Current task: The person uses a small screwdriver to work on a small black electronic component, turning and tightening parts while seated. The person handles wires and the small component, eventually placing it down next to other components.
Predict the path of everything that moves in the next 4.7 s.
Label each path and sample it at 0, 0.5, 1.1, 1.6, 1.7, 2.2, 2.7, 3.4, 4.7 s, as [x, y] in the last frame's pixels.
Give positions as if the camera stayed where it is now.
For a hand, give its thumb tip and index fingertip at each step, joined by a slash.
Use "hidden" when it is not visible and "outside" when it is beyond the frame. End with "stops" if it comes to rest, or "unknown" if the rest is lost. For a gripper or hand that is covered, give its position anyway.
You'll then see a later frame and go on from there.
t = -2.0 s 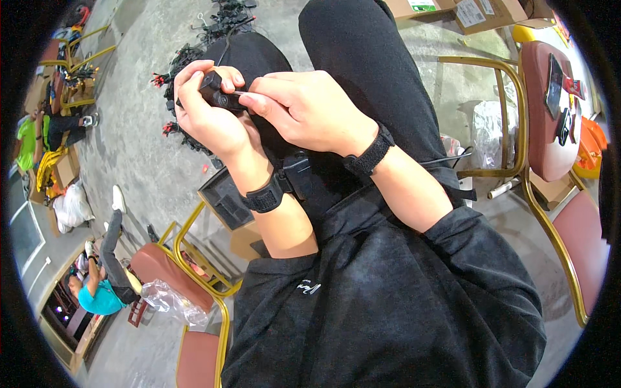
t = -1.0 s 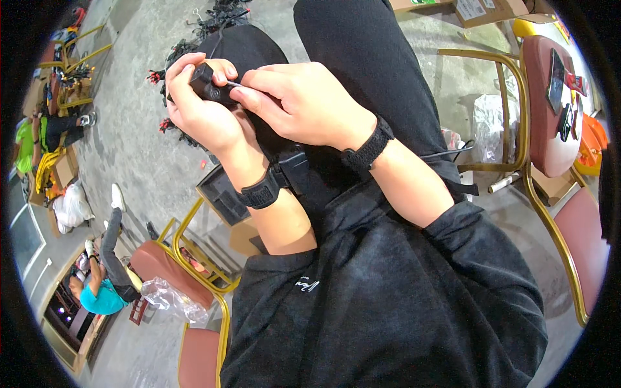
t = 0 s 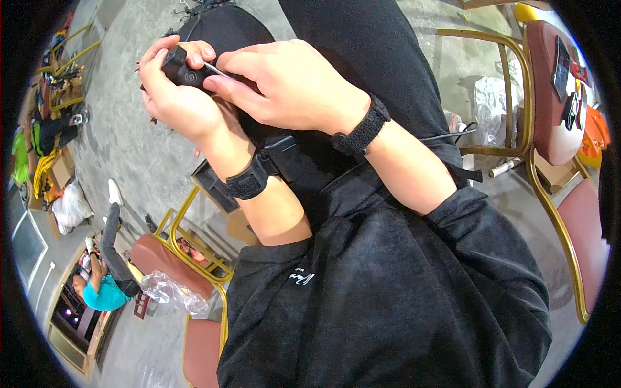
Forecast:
small black wired electronic component: [183, 71] [183, 68] [180, 67] [179, 64] [179, 65] [182, 65] [187, 65] [198, 69] [195, 72]
left hand: [154, 55]/[174, 40] [155, 53]/[175, 40] [152, 54]/[174, 36] [150, 54]/[174, 34] [150, 54]/[174, 34] [152, 54]/[176, 33] [159, 51]/[180, 36] [170, 54]/[183, 44] [168, 57]/[184, 45]
right hand: [214, 89]/[233, 82] [213, 90]/[230, 80] [213, 90]/[231, 78] [213, 89]/[232, 78] [213, 89]/[232, 78] [214, 89]/[231, 76] [214, 88]/[230, 77] [224, 83]/[240, 80] [226, 77]/[238, 78]

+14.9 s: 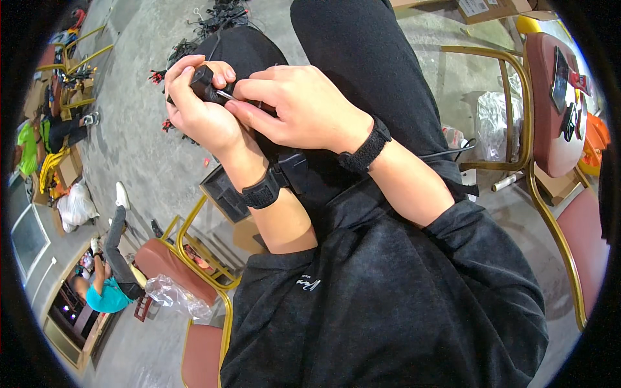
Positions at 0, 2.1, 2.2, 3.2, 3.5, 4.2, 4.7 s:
right hand: [236, 111]/[253, 107] [234, 112]/[249, 105] [234, 112]/[249, 105] [234, 110]/[252, 103] [238, 104]/[250, 100] [238, 102]/[241, 97] [239, 102]/[243, 95]

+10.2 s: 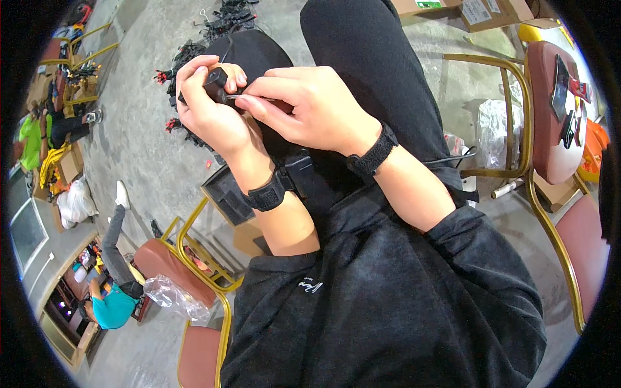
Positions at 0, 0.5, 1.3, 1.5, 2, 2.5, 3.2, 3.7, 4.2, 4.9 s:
right hand: [246, 108]/[253, 101] [247, 110]/[252, 102] [244, 113]/[263, 110] [242, 115]/[262, 110] [244, 114]/[261, 109] [241, 115]/[262, 108] [242, 109]/[261, 108] [250, 115]/[268, 115] [251, 114]/[263, 111] [251, 105]/[253, 99]

